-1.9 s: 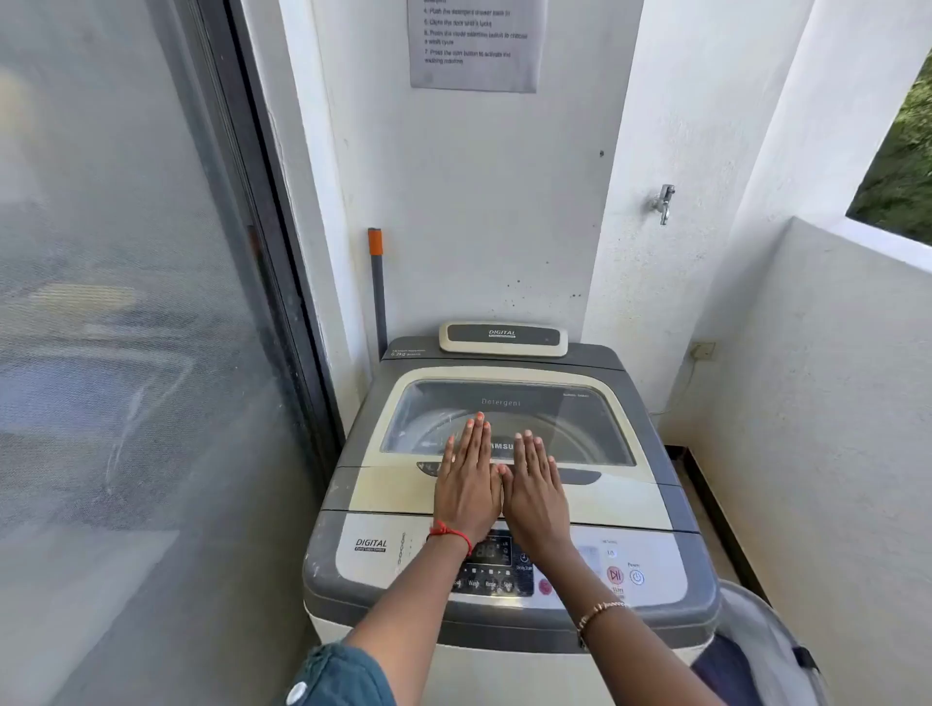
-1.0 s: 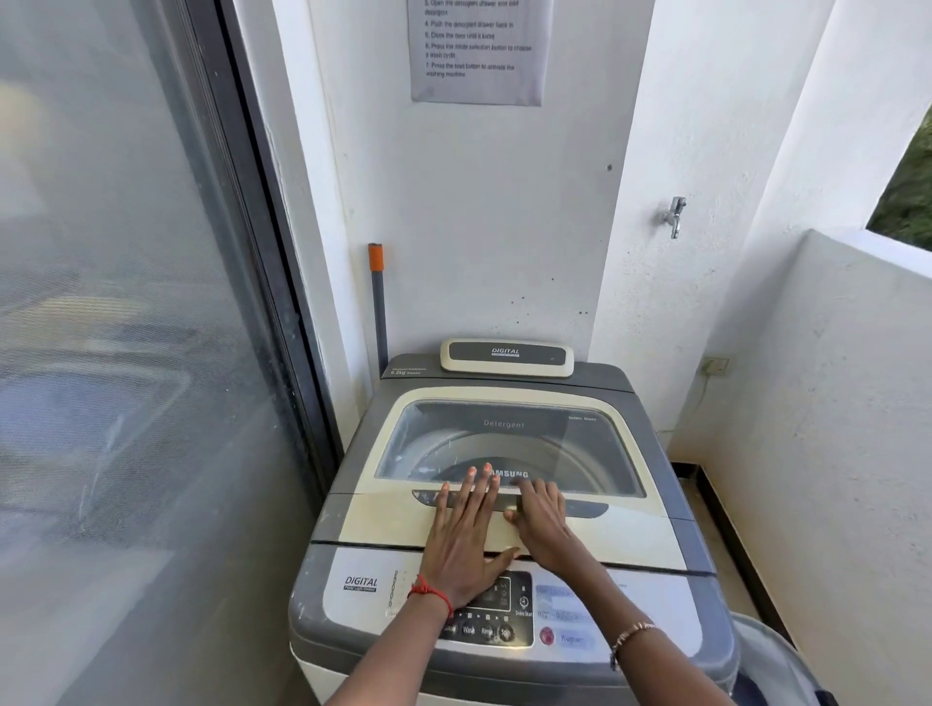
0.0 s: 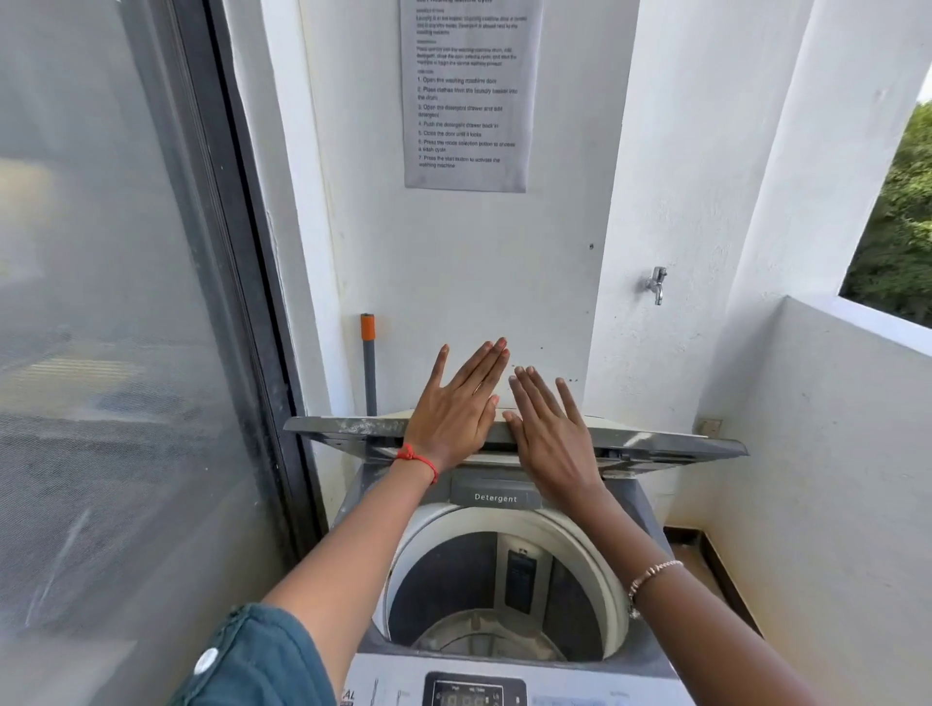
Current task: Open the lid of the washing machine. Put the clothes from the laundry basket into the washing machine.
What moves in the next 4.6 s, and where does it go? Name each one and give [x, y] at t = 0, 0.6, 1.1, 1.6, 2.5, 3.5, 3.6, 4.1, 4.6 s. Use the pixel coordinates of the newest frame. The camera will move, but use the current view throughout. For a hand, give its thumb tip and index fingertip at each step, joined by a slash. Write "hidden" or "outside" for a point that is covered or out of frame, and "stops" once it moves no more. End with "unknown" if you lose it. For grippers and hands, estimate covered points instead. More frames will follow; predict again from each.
washing machine lid: [517, 443] [514, 410] [510, 399] [510, 393] [513, 394] [492, 383] stops
left hand: [491, 393]/[498, 350] [496, 326]/[496, 306] [491, 343]/[481, 311] [495, 322]/[487, 283] [491, 328]/[487, 285] [520, 538]/[514, 504] [542, 572]/[533, 529] [774, 677]/[751, 601] outside
right hand: [511, 406]/[519, 387] [506, 366]/[503, 338] [512, 322]/[510, 294] [532, 328]/[515, 286] [525, 330]/[515, 283] [558, 531]/[562, 504] [577, 565]/[580, 533] [783, 692]/[803, 661] outside

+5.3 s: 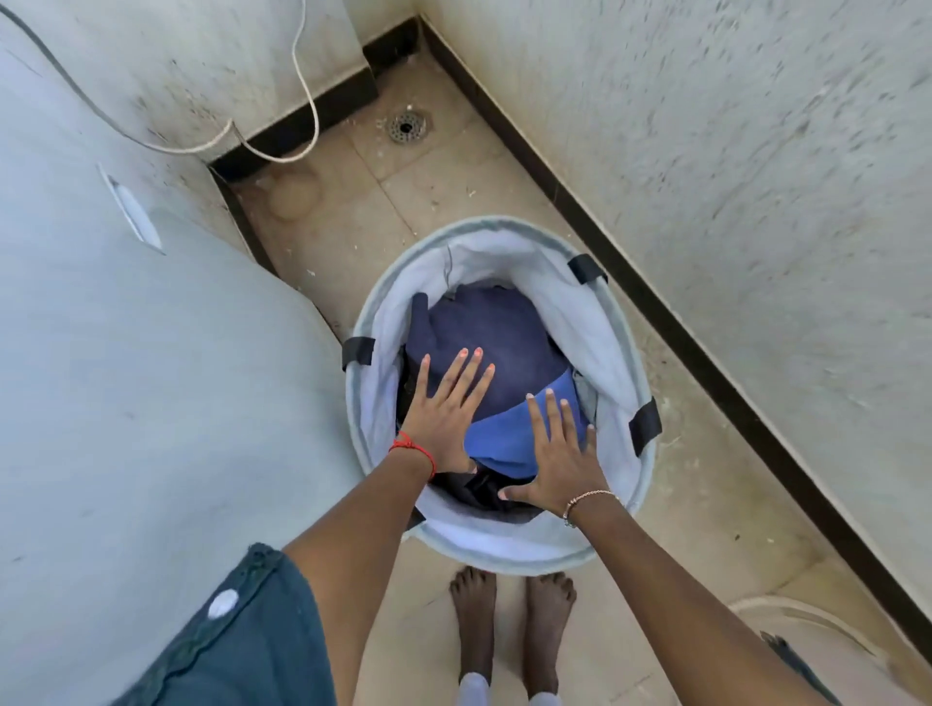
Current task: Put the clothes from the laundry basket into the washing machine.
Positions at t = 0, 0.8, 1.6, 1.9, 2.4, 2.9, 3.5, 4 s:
blue color-block garment: [498, 381] [487, 378] [503, 370] [474, 428] hidden hidden hidden hidden
left hand: [480, 455]/[486, 358] [481, 417]/[478, 338] [492, 427]/[494, 324] [398, 483]/[393, 249] unknown
right hand: [496, 487]/[535, 392] [486, 422]/[489, 337] [539, 397]/[516, 321] [535, 381]/[458, 184] unknown

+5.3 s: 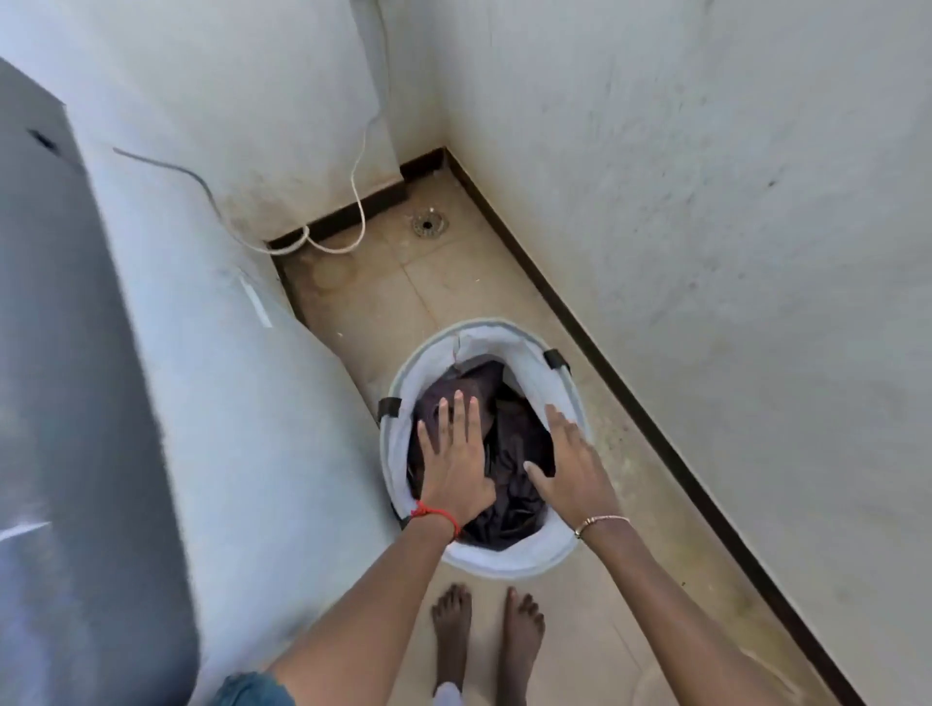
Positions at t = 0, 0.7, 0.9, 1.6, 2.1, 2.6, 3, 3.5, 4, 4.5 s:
dark purple-brown curtain: [488, 451] [488, 451] [488, 451] [481, 446] [480, 445] [480, 447] [489, 435] [439, 334] hidden outside
left hand: [479, 471]/[469, 395] [479, 471]/[466, 399] [479, 473]/[470, 405] [484, 463]/[467, 401] [464, 449]/[481, 406] [449, 438]/[464, 398] [433, 443]/[444, 375] [177, 290]/outside unknown
right hand: [526, 458]/[550, 398] [486, 481]/[521, 418] [493, 484]/[517, 425] [481, 482]/[507, 431] [505, 478]/[492, 433] [527, 468]/[503, 421] [537, 499]/[509, 401] [589, 327]/outside unknown

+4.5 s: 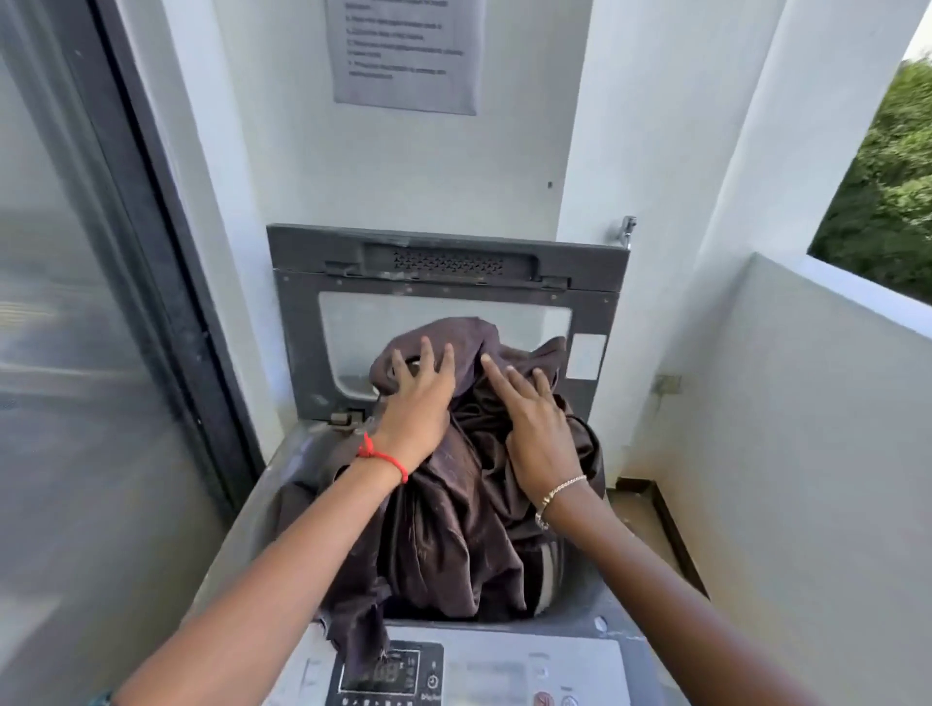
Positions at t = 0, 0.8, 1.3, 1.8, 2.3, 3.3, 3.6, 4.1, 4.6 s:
dark purple-brown curtain: [463, 473] [446, 586] [431, 584] stops
left hand: [421, 395]/[445, 338] [439, 544]/[433, 479] [629, 531]/[629, 464] outside/[798, 624] outside outside outside outside outside/[701, 690]
right hand: [533, 417]/[491, 344] [464, 566]/[463, 503] [655, 527]/[686, 480] outside outside outside outside outside outside

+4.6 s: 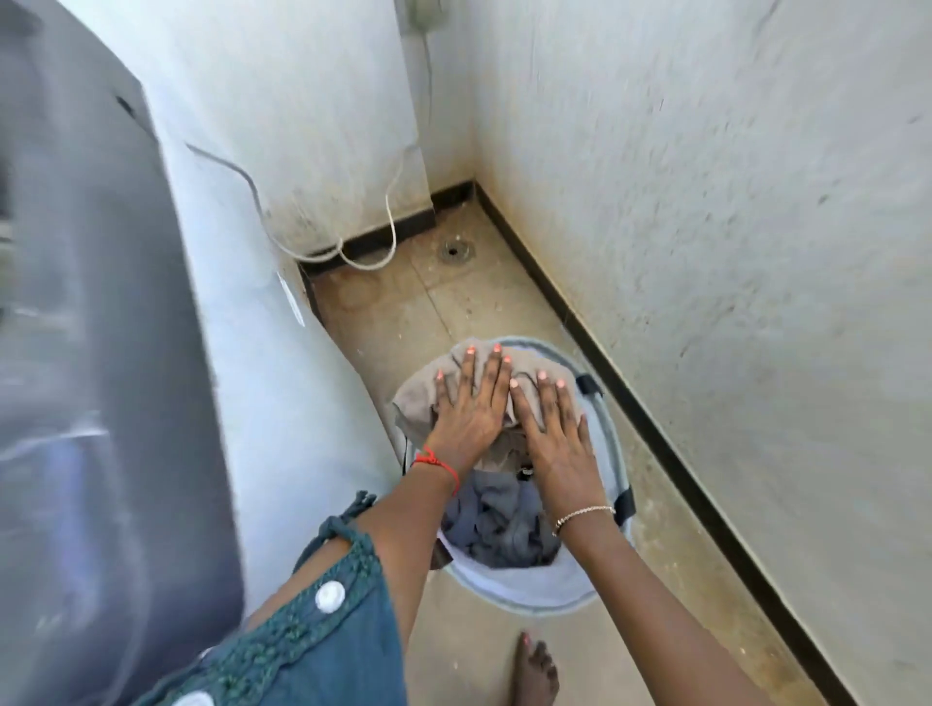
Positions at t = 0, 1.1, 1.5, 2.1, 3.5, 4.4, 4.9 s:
beige garment: [488, 408] hidden outside outside hidden hidden hidden
grey cloth: [499, 517] [499, 517] [499, 517] [499, 517] [499, 517] [499, 517] [511, 464]

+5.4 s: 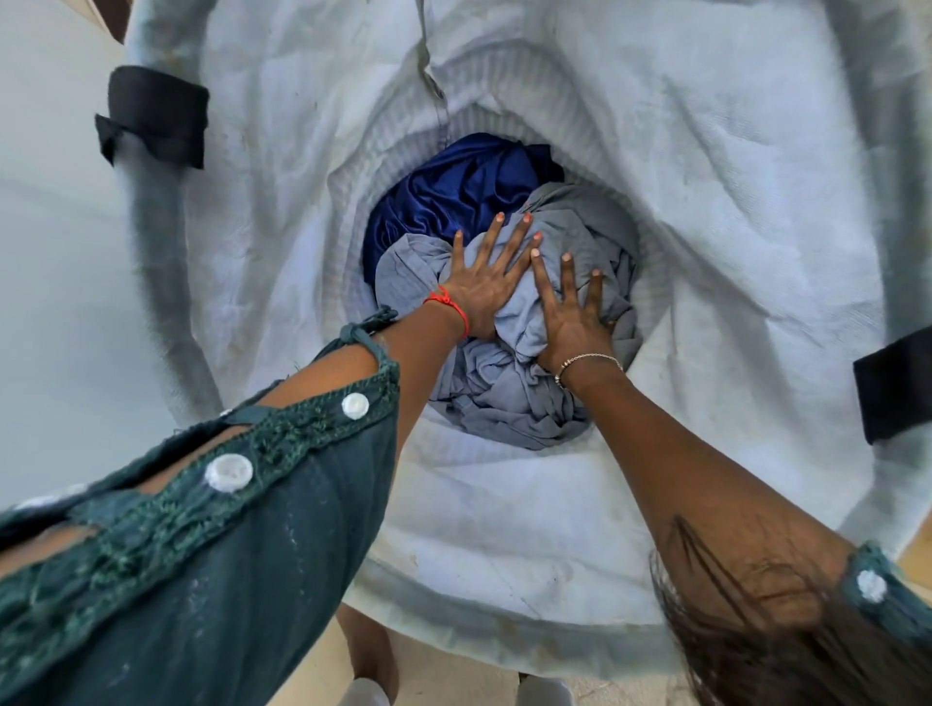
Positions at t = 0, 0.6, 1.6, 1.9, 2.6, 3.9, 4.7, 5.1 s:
left hand: [520, 321]/[533, 230] [472, 295]/[496, 241] unknown
right hand: [536, 337]/[540, 254] [522, 330]/[513, 254] unknown

